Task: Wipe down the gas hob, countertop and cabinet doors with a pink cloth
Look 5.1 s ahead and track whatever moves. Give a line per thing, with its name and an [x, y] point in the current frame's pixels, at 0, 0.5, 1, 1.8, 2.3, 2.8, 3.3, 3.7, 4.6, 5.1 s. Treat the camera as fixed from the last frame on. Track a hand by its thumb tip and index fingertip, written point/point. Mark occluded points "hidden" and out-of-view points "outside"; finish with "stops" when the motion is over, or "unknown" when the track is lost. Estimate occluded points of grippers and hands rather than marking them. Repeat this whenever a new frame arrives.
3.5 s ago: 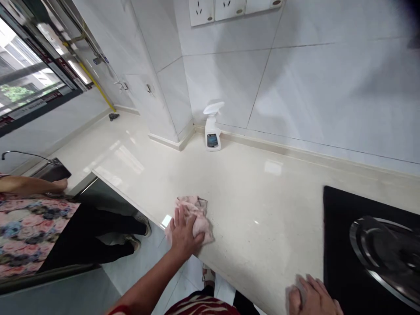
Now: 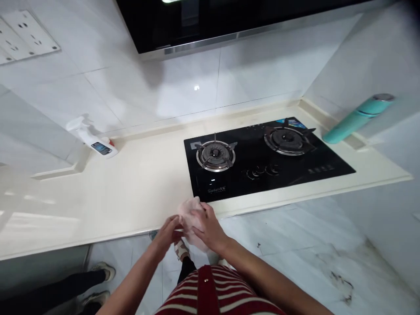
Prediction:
pink cloth: [191, 219] [185, 212] [294, 196] [257, 199] [299, 188] [324, 184] [347, 181] [388, 167] [350, 173] [404, 165]
left hand: [180, 217]/[183, 218] [180, 211]/[178, 206] [221, 208]/[220, 200] [226, 205]/[226, 198] [280, 197]/[285, 191] [313, 181]/[313, 177] [315, 181]/[316, 177] [313, 182]/[313, 179] stops
right hand: [193, 228]/[191, 212] [186, 221]/[182, 216] [302, 199]/[294, 188] [257, 197]/[257, 190] [298, 194]/[299, 186] unknown

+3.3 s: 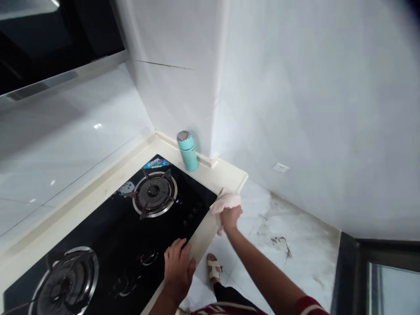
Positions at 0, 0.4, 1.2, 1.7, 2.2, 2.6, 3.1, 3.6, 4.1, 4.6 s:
pink cloth: [224, 206] [239, 174] [214, 216] [240, 179] [252, 186] [246, 185] [246, 181] [246, 177] [270, 206] [245, 180]
left hand: [191, 257]/[192, 247] [192, 257]/[192, 248] [192, 256]/[188, 245] [191, 254]/[189, 247] [189, 255]/[190, 249] [191, 255]/[192, 249] [193, 257]/[190, 247] [212, 226]/[207, 216] [228, 207]/[224, 199] [228, 207]/[224, 198]
right hand: [223, 196]/[229, 191] [241, 171]/[247, 172] [201, 229]/[198, 217] [227, 182]/[226, 174] [253, 177]/[252, 178] [246, 171]/[246, 174] unknown

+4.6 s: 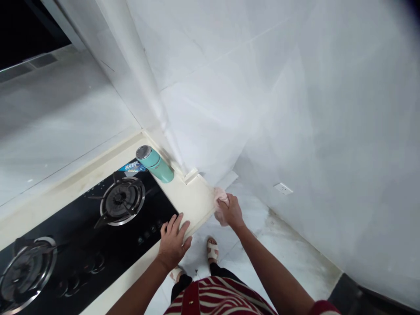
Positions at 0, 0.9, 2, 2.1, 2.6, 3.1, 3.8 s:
pink cloth: [221, 205] [199, 186] [153, 228] [152, 221] outside outside outside
left hand: [189, 234]/[189, 223] [191, 239]/[186, 222] outside outside outside outside outside
right hand: [220, 201]/[222, 196] [195, 194]/[198, 183] [148, 224]/[150, 213] [146, 223]/[153, 215] outside outside outside/[38, 313]

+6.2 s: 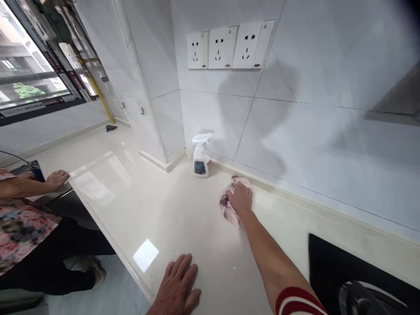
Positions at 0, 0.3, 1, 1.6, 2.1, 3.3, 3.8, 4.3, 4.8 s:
pink cloth: [235, 199] [195, 222] [265, 236] [219, 300] [281, 245] [264, 274] [286, 262] [269, 230] [279, 260]
left hand: [193, 289]/[197, 268] [190, 289]/[189, 264] [193, 291]/[193, 266] outside/[227, 286] [300, 254]/[298, 241] [291, 243]/[281, 223] [313, 225]/[324, 223] [355, 248]/[347, 239] [331, 240]/[324, 232]
right hand: [230, 192]/[234, 186] [185, 217]/[187, 207] [259, 241]/[263, 231] outside outside outside outside outside outside

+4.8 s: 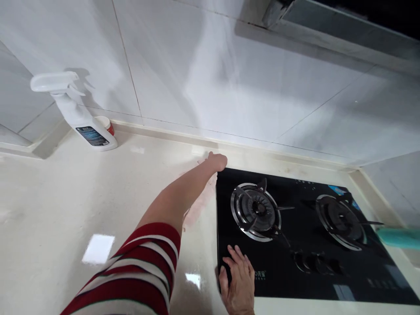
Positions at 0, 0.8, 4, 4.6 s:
pink cloth: [199, 199] [193, 199] hidden [188, 197]
left hand: [225, 170]/[222, 165] [215, 171]/[210, 166] unknown

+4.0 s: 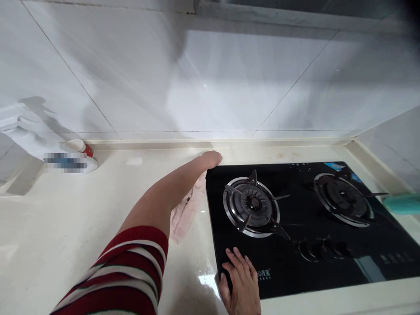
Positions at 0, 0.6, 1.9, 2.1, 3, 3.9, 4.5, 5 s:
pink cloth: hidden [182, 204] [168, 225] [169, 228] [177, 246] [173, 255] [176, 257] [179, 284]
right hand: [226, 273]/[222, 267] [226, 273]/[222, 267] [225, 278]/[224, 270] [228, 280]/[227, 271] [241, 287]/[239, 278] outside outside outside

